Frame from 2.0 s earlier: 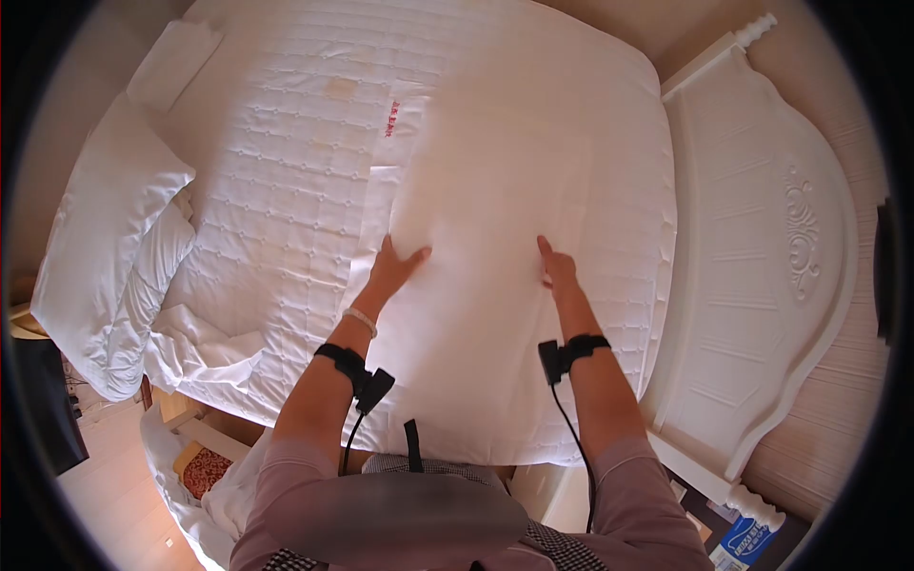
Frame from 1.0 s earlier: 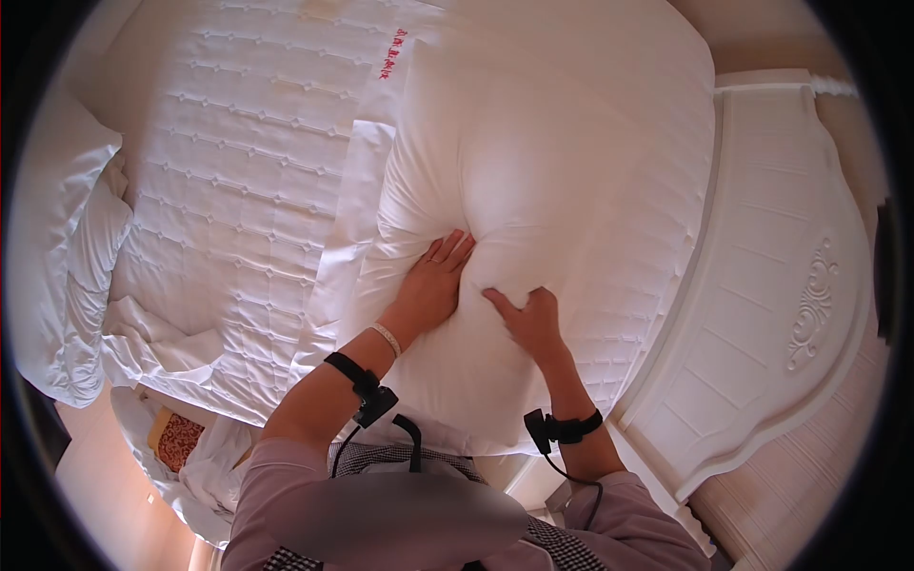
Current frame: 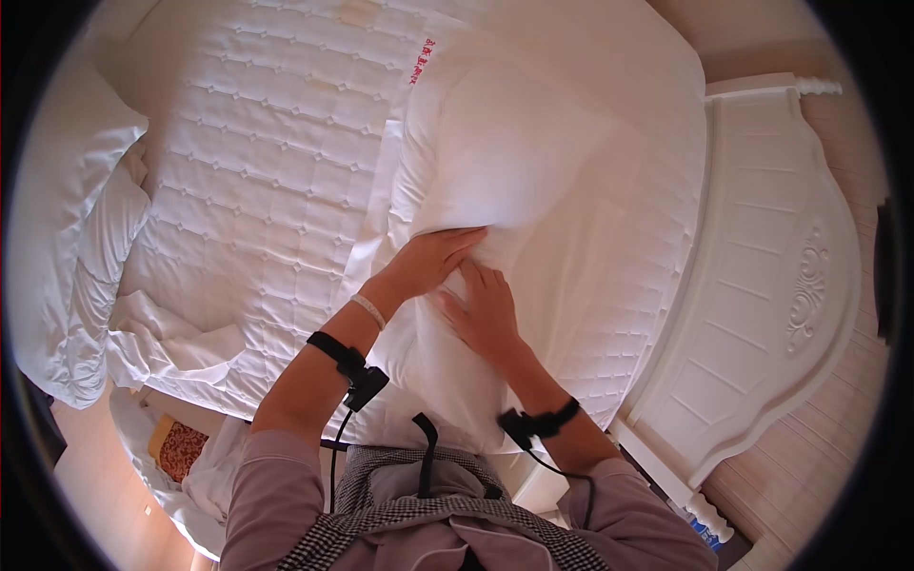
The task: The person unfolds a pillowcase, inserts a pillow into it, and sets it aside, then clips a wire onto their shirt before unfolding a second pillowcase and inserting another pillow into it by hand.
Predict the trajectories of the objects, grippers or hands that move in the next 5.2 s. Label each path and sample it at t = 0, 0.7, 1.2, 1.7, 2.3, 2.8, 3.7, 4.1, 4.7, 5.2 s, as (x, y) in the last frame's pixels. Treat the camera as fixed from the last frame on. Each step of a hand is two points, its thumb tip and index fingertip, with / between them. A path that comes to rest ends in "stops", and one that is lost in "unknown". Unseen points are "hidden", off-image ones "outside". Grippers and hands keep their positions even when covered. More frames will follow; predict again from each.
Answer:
white pillow: (471, 236) (428, 370) (431, 411) (426, 415) (425, 431) (409, 413) (484, 382) (480, 285) (489, 277) (515, 237)
white pillowcase with red lettering: (564, 257) (564, 257) (564, 257) (479, 239) (529, 264) (482, 242) (526, 279) (515, 270) (501, 268) (522, 243)
left hand: (466, 243)/(480, 229) (448, 370)/(457, 351) (358, 410)/(367, 392) (403, 304)/(416, 286) (467, 367)/(456, 355) (363, 314)/(372, 316) (514, 362)/(508, 333) (483, 376)/(492, 355) (470, 350)/(489, 329) (547, 405)/(544, 397)
right hand: (457, 283)/(470, 263) (435, 324)/(458, 341) (438, 417)/(457, 381) (437, 438)/(448, 408) (453, 411)/(467, 381) (439, 389)/(449, 363) (488, 418)/(518, 397) (471, 337)/(482, 302) (468, 405)/(484, 385) (521, 288)/(528, 264)

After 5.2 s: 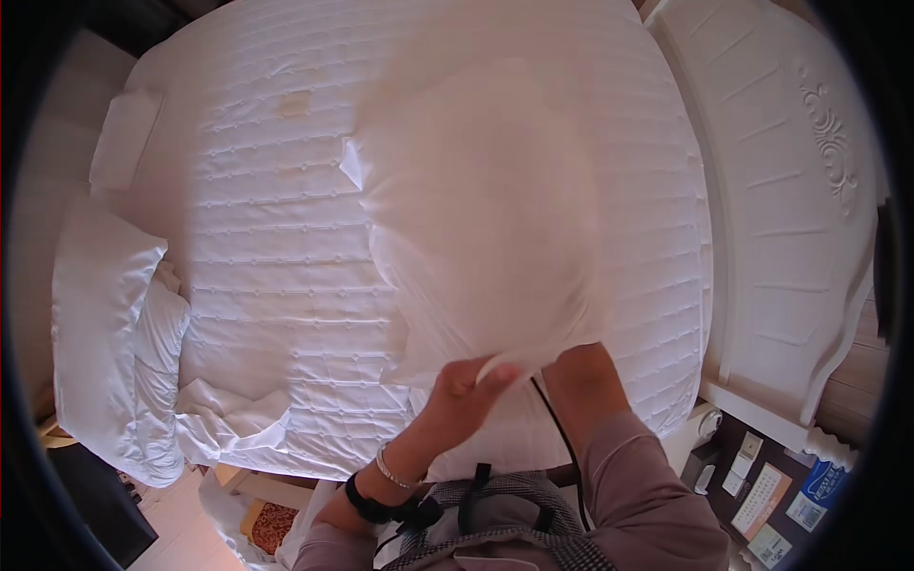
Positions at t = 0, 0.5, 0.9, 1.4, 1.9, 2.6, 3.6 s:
white pillow: (486, 228) (500, 243) (498, 256) (479, 255) (492, 296) (493, 301) (497, 309)
white pillowcase with red lettering: (486, 228) (496, 241) (493, 255) (480, 255) (492, 296) (493, 301) (497, 309)
left hand: (520, 373)/(531, 368) (586, 454)/(587, 429) (594, 463)/(602, 428) (507, 417)/(519, 390) (461, 469)/(475, 451) (539, 439)/(527, 437) (368, 329)/(367, 331)
right hand: (499, 271)/(500, 247) (513, 275)/(518, 251) (525, 262)/(532, 240) (523, 309)/(533, 286) (548, 426)/(530, 424) (549, 372)/(554, 357) (569, 418)/(573, 421)

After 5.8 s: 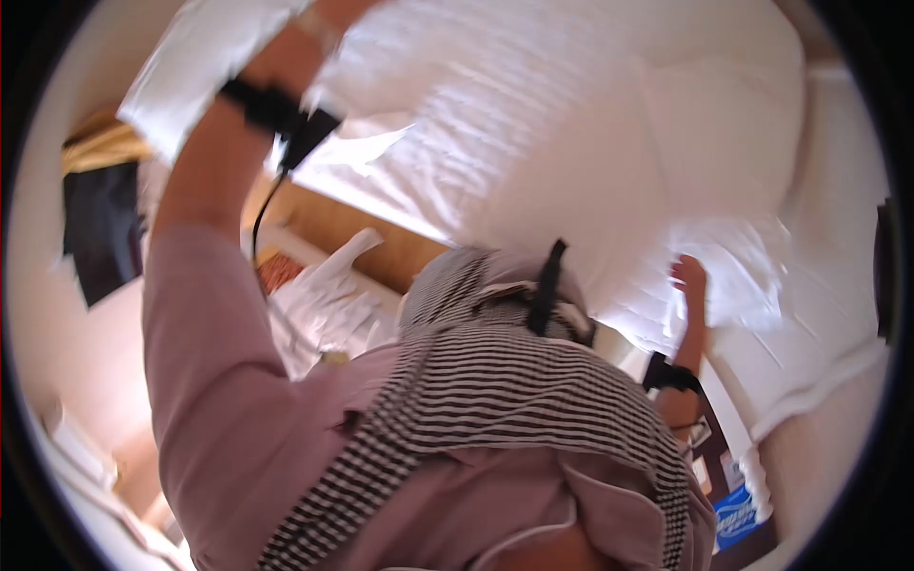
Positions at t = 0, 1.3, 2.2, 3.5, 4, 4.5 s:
white pillow: (707, 178) (709, 218) (649, 206) (597, 429) (581, 420) (601, 434)
white pillowcase with red lettering: (707, 178) (709, 218) (649, 206) (597, 429) (581, 420) (601, 434)
left hand: outside (633, 53)/(626, 59) (602, 98)/(602, 110) (672, 367)/(657, 366) (630, 374)/(629, 362) (585, 333)/(583, 321)
right hand: (682, 256)/(678, 253) (692, 363)/(683, 357) (689, 309)/(679, 303) (548, 508)/(543, 495) (539, 467)/(531, 472) (659, 427)/(664, 425)

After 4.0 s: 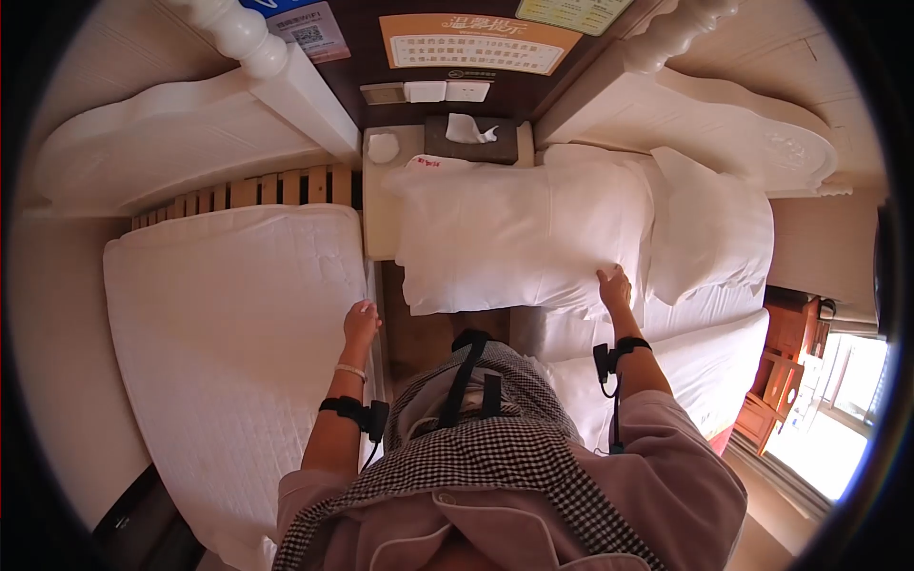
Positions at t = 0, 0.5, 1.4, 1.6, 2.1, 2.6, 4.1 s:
white pillow: (514, 236) (490, 237) (466, 252) (466, 252) hidden hidden hidden
white pillowcase with red lettering: (514, 236) (490, 237) (466, 252) (466, 252) hidden hidden hidden
crumpled white pillowcase: (357, 537) (357, 537) (357, 537) (357, 537) (357, 537) (369, 549) outside
left hand: (371, 299)/(368, 297) (352, 395)/(352, 393) (371, 464)/(372, 456) (378, 514)/(379, 508) (411, 556)/(412, 551) outside outside
right hand: (598, 268)/(617, 263) (421, 166)/(416, 159) (408, 258)/(415, 257) (379, 410)/(387, 403) (338, 514)/(341, 509) (362, 560)/(357, 556) outside

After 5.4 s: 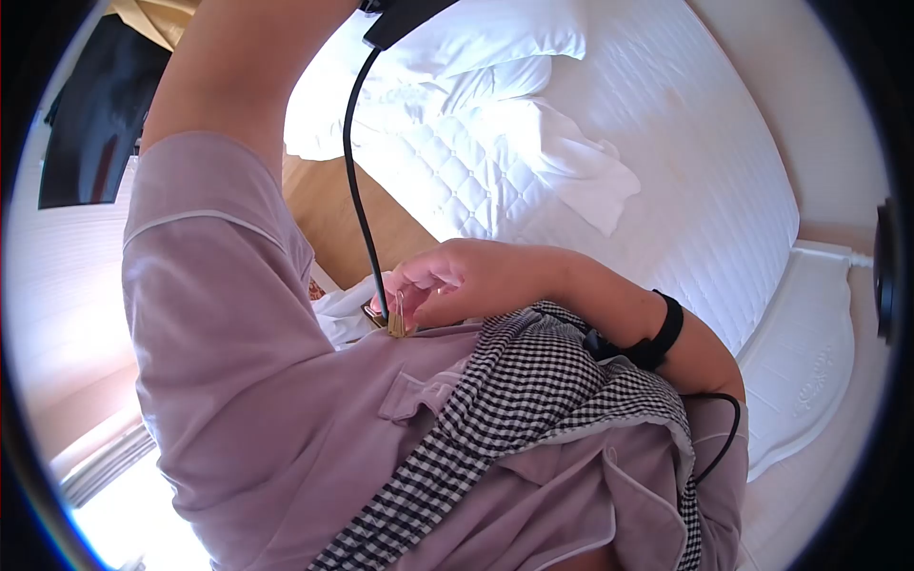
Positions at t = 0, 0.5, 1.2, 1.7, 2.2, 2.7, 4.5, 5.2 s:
gold binder clip: hidden hidden (419, 331) (404, 336) (391, 336) (378, 335) hidden hidden

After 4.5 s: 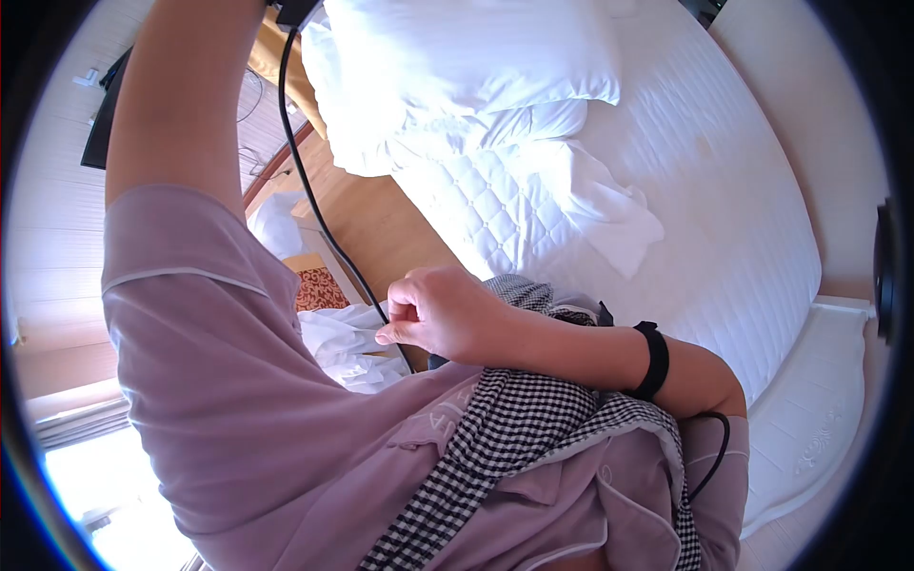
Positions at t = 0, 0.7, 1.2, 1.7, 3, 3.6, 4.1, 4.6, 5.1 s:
gold binder clip: hidden hidden (484, 379) hidden (528, 343) (566, 277) (595, 350) (609, 374) (620, 386)

